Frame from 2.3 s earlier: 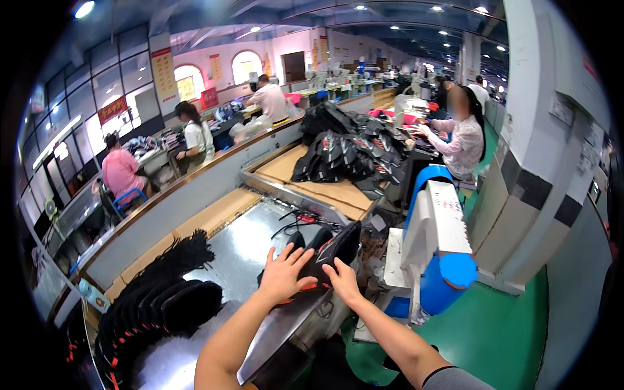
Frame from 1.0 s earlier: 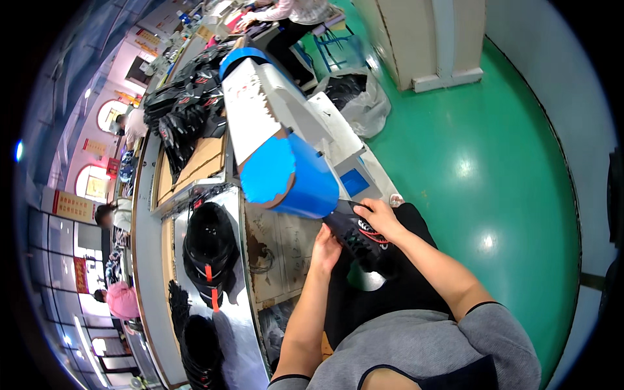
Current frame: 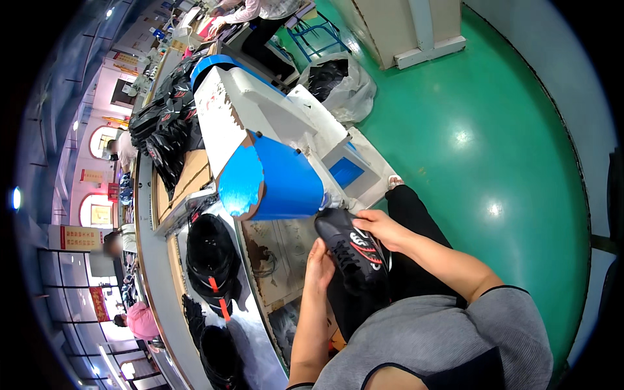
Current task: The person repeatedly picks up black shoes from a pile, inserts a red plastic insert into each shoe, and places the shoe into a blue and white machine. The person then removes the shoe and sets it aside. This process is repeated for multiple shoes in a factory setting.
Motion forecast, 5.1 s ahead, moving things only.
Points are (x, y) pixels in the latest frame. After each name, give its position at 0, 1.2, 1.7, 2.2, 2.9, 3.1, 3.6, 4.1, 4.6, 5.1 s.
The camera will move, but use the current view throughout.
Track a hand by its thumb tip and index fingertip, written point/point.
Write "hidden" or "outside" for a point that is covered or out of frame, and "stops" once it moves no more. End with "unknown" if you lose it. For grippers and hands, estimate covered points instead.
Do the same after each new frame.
black shoe upper with red heel tab: (351, 251) (347, 226) (349, 218) (335, 266) (329, 223) (329, 220) (329, 218) (317, 258) (259, 311) (215, 326)
left hand: (320, 239)/(330, 231) (305, 204)/(306, 196) (306, 201)/(310, 197) (302, 253)/(324, 245) (317, 220)/(308, 208) (310, 209)/(306, 201) (310, 214)/(304, 204) (340, 277)/(316, 259) (298, 326)/(273, 311) (234, 341)/(228, 338)
right hand: (354, 220)/(351, 225) (334, 211)/(341, 209) (342, 200)/(344, 206) (350, 251)/(344, 248) (336, 215)/(338, 213) (333, 210)/(339, 208) (330, 202)/(336, 195) (333, 247)/(334, 231) (420, 155)/(418, 143) (332, 241)/(324, 232)

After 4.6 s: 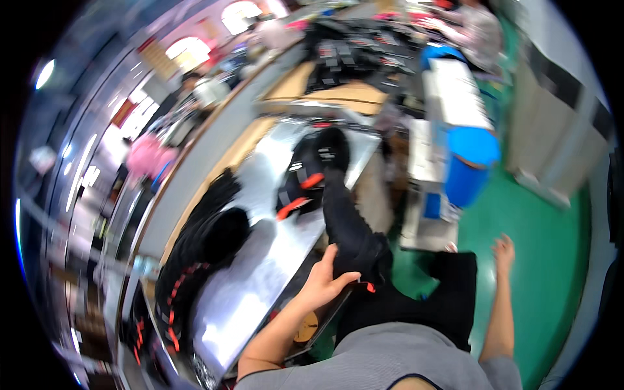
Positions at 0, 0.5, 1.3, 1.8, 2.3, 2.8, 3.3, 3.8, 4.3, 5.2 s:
black shoe upper with red heel tab: (351, 234) (234, 211) (232, 216) stops
black shoe upper with red heel tab: (320, 159) (320, 159) (376, 178) (424, 254) (437, 250) (448, 249) (411, 270) (439, 273) (428, 281) (448, 241)
left hand: (358, 274)/(343, 246) (237, 238)/(234, 231) (338, 209)/(323, 183) (409, 222)/(411, 226) (422, 216)/(424, 216) (429, 218)/(431, 213) (397, 239)/(396, 234) (417, 298)/(410, 276) (413, 275)/(416, 255) (436, 218)/(434, 207)
right hand: (497, 243)/(502, 235) (421, 239)/(421, 227) (408, 195)/(396, 185) (447, 234)/(438, 230) (448, 218)/(446, 223) (461, 212)/(458, 216) (439, 247)/(439, 245) (474, 262)/(466, 255) (439, 285)/(441, 272) (461, 226)/(458, 231)

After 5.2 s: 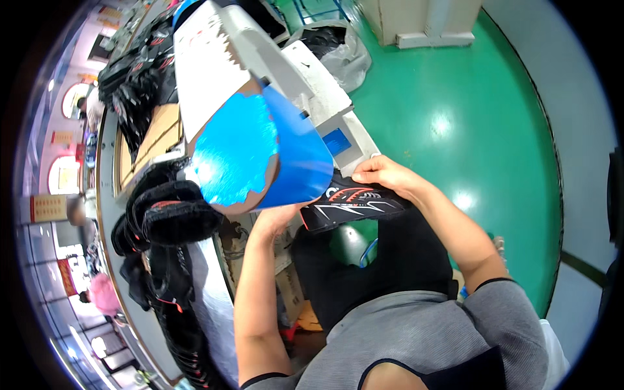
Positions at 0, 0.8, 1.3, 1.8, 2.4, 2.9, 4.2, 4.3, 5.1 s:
black shoe upper with red heel tab: (351, 203) (318, 244) (335, 209) (336, 197) (283, 268) (220, 389) (218, 379) stops
black shoe upper with red heel tab: (180, 220) (180, 220) (180, 220) (180, 220) (180, 220) (180, 219) (350, 223) (348, 219) (341, 209)
left hand: (316, 192)/(307, 178) (279, 247)/(288, 228) (311, 208)/(306, 197) (291, 177)/(292, 171) (333, 270)/(300, 243) (241, 385)/(241, 385) (303, 204)/(308, 202) (303, 203)/(308, 201) (310, 187)/(302, 171)
right hand: (352, 177)/(353, 184) (342, 236)/(332, 230) (326, 199)/(327, 184) (330, 173)/(332, 171) (335, 230)/(331, 224) (232, 219)/(216, 213) (347, 188)/(348, 190) (347, 187)/(348, 188) (346, 171)/(345, 178)

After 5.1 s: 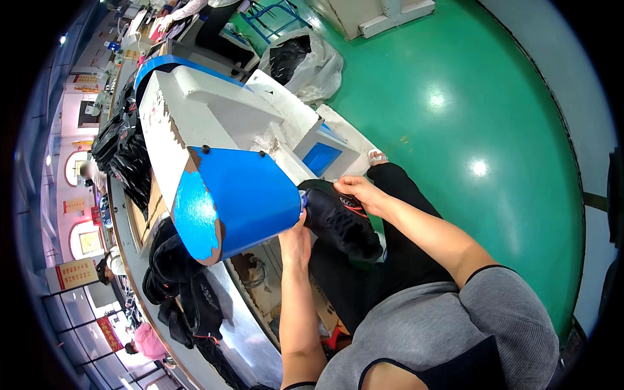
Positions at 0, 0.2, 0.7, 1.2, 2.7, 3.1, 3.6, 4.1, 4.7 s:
black shoe upper with red heel tab: (339, 220) (349, 212) (355, 252) (362, 242) (335, 223) (328, 252) (296, 245) (311, 229) (319, 222)
left hand: (302, 208)/(292, 195) (304, 213)/(299, 195) (304, 258)/(303, 251) (351, 269)/(336, 263) (281, 202)/(289, 195) (278, 255)/(293, 246) (301, 260)/(287, 242) (308, 230)/(291, 218) (284, 210)/(284, 202)
right hand: (334, 183)/(335, 190) (332, 178)/(336, 185) (362, 213)/(357, 215) (379, 193)/(376, 173) (325, 203)/(325, 201) (336, 243)/(332, 240) (316, 242)/(313, 234) (319, 220)/(322, 207) (316, 199)/(315, 193)

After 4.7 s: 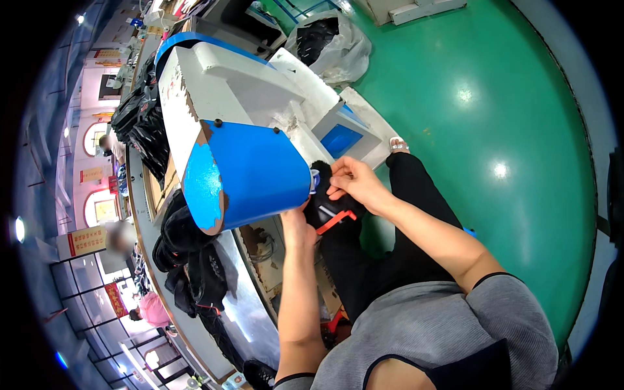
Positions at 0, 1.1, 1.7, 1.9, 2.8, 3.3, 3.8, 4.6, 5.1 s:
black shoe upper with red heel tab: (331, 203) (247, 365) (259, 371) stops
black shoe upper with red heel tab: (208, 280) (208, 280) (208, 280) (209, 281) (366, 237) (360, 202) (358, 196) (370, 211) (391, 226)
left hand: (298, 187)/(299, 179) (269, 367)/(265, 363) (225, 295)/(206, 290) (218, 268)/(207, 263) (316, 221)/(324, 215) (310, 196)/(313, 184) (321, 189)/(313, 176) (330, 265)/(323, 248) (351, 271)/(347, 251)
right hand: (331, 179)/(330, 173) (314, 280)/(311, 278) (342, 268)/(341, 265) (353, 265)/(352, 260) (356, 199)/(356, 202) (343, 168)/(343, 172) (352, 161)/(353, 168) (375, 187)/(368, 186) (372, 206)/(362, 189)

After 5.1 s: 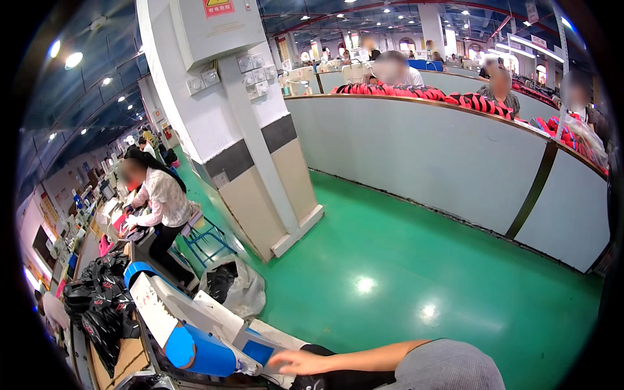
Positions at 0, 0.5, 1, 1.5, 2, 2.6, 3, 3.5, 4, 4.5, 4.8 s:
black shoe upper with red heel tab: (308, 382) (259, 374) (256, 364) (254, 362) (244, 388) (250, 362) (250, 361) outside hidden hidden hidden
left hand: outside (249, 387)/(249, 386) (234, 371)/(234, 368) (230, 375)/(230, 373) outside (244, 380)/(240, 377) (236, 379)/(244, 373) outside unknown
right hand: (285, 372)/(275, 366) (266, 379)/(271, 381) (250, 365)/(256, 367) (254, 365)/(261, 370) outside (252, 374)/(252, 368) (249, 363)/(249, 361) outside outside outside outside

